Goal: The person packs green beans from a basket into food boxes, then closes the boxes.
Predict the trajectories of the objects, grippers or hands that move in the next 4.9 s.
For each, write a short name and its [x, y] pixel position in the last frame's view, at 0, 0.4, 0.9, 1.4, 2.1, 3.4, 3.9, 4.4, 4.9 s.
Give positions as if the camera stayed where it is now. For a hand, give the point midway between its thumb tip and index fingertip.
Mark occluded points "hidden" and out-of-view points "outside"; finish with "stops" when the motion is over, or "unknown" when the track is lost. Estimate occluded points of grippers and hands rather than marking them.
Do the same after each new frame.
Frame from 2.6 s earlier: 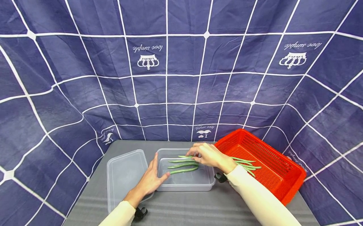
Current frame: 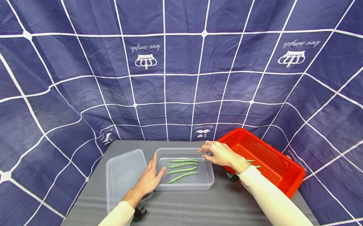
green bean: [241, 165] [241, 165] [241, 165] [241, 165] [241, 165] [239, 164] [239, 164] [238, 158] [236, 154]
right hand: [199, 157] [211, 152] [224, 151] [233, 155] [235, 163] [236, 166] [238, 165] [238, 160] [236, 155]

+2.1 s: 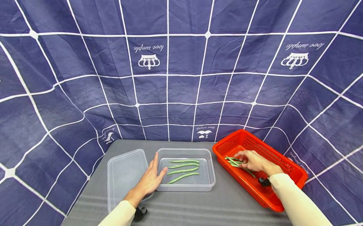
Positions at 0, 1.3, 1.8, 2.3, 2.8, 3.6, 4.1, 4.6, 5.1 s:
green bean: [241, 166] [241, 165] [241, 165] [240, 159] [237, 155] [227, 150] [219, 151] [211, 154] [201, 156]
right hand: [237, 165] [237, 168] [239, 166] [240, 162] [238, 157] [227, 153] [219, 153] [211, 156] [201, 159]

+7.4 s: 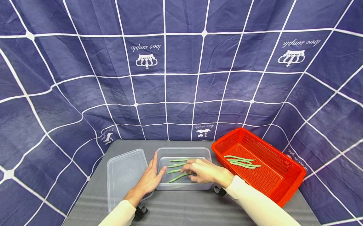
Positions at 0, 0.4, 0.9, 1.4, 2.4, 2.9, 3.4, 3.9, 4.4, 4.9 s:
right hand: [183, 178] [186, 175] [194, 165] [207, 156] [230, 151] [234, 154] [233, 159] [233, 159] [233, 160] [234, 156]

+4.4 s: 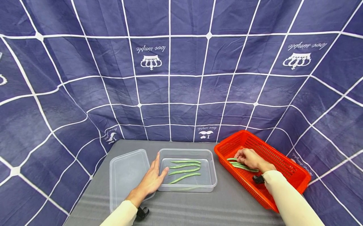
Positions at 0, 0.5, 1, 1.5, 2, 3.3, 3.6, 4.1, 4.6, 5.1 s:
green bean: [241, 160] [241, 156] [241, 151] [236, 149] [228, 148] [205, 157] [199, 161] [192, 166] [186, 171] [183, 175]
right hand: [236, 162] [237, 158] [237, 153] [234, 151] [226, 151] [202, 159] [195, 163] [188, 169] [183, 175] [178, 178]

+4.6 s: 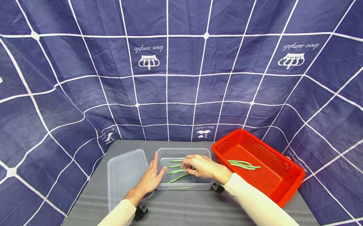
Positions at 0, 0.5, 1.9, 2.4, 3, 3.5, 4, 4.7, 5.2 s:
green bean: [185, 170] [181, 174] [185, 181] stops
right hand: [181, 174] [177, 177] [189, 166] [199, 159] [213, 154] [223, 153] [231, 156] [237, 165] [237, 165]

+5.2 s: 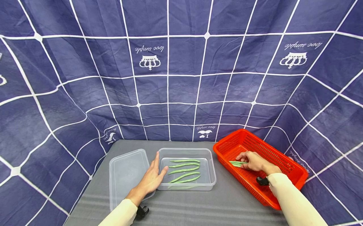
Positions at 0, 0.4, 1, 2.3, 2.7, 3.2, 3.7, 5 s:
green bean: [242, 163] [240, 162] [236, 158] [235, 151] [231, 149] [225, 148] [219, 148] [199, 155]
right hand: [238, 165] [241, 164] [242, 162] [240, 155] [237, 153] [230, 152] [224, 151] [204, 156]

